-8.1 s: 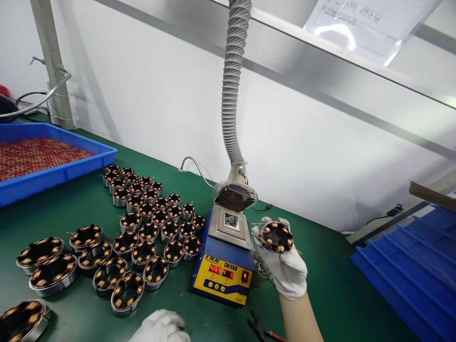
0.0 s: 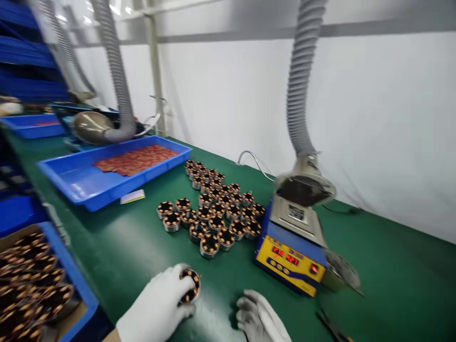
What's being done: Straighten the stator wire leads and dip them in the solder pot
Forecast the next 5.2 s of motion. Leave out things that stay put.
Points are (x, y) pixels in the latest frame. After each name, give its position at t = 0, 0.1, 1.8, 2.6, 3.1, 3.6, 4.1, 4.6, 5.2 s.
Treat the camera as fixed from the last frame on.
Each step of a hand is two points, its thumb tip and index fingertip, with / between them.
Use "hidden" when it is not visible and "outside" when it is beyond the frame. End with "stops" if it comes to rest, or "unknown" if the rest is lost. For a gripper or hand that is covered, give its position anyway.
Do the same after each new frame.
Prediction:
metal stator with copper windings: (189, 285) (213, 301) (261, 302) (269, 299) (272, 300) (278, 304) (273, 312) (262, 311) (256, 306)
left hand: (188, 298)/(194, 290) (210, 317)/(215, 304) unknown
right hand: (253, 302)/(243, 290) (257, 303)/(247, 289) (273, 300)/(251, 286) (281, 296)/(263, 285) (283, 295)/(268, 283) (294, 293)/(267, 280) (285, 299)/(259, 291) (244, 309)/(258, 296) (241, 311)/(256, 311)

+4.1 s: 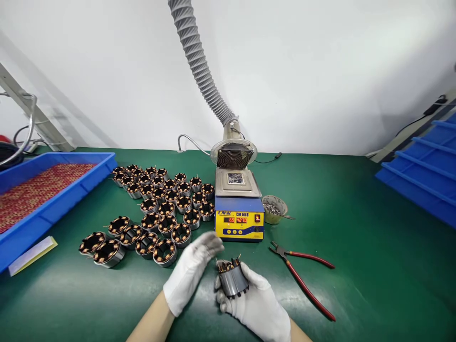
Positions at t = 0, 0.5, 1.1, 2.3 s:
metal stator with copper windings: (232, 278) (228, 281) (221, 281) (226, 278)
left hand: (216, 248)/(217, 239) (226, 252)/(227, 242) (220, 243)/(221, 243) (226, 255)/(222, 246)
right hand: (238, 261)/(218, 268) (214, 290)/(225, 267) (212, 293)/(224, 284) (214, 290)/(235, 248)

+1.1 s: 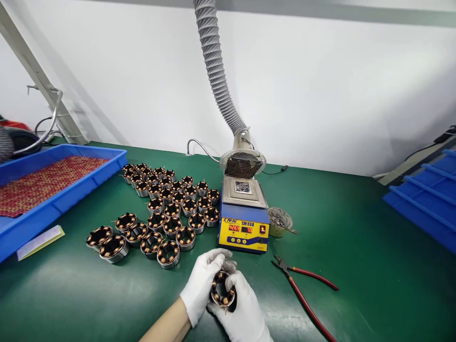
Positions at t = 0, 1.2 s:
left hand: (226, 250)/(225, 251) (231, 263)/(226, 254)
right hand: (213, 301)/(226, 293) (215, 298)/(237, 257)

